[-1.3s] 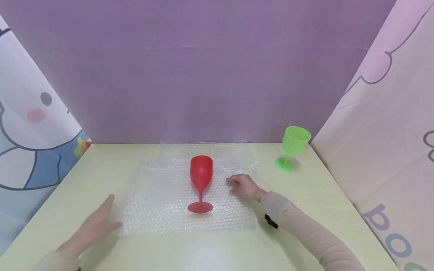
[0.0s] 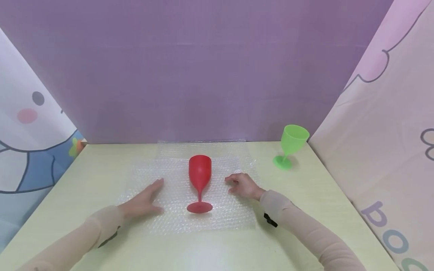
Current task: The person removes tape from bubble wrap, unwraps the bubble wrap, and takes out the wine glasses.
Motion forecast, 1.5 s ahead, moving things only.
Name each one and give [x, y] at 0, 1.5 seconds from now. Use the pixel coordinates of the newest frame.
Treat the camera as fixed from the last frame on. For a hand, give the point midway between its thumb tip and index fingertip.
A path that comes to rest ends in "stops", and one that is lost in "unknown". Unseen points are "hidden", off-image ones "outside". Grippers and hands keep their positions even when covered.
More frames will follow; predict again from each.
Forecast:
right hand: [225, 187] [199, 164]

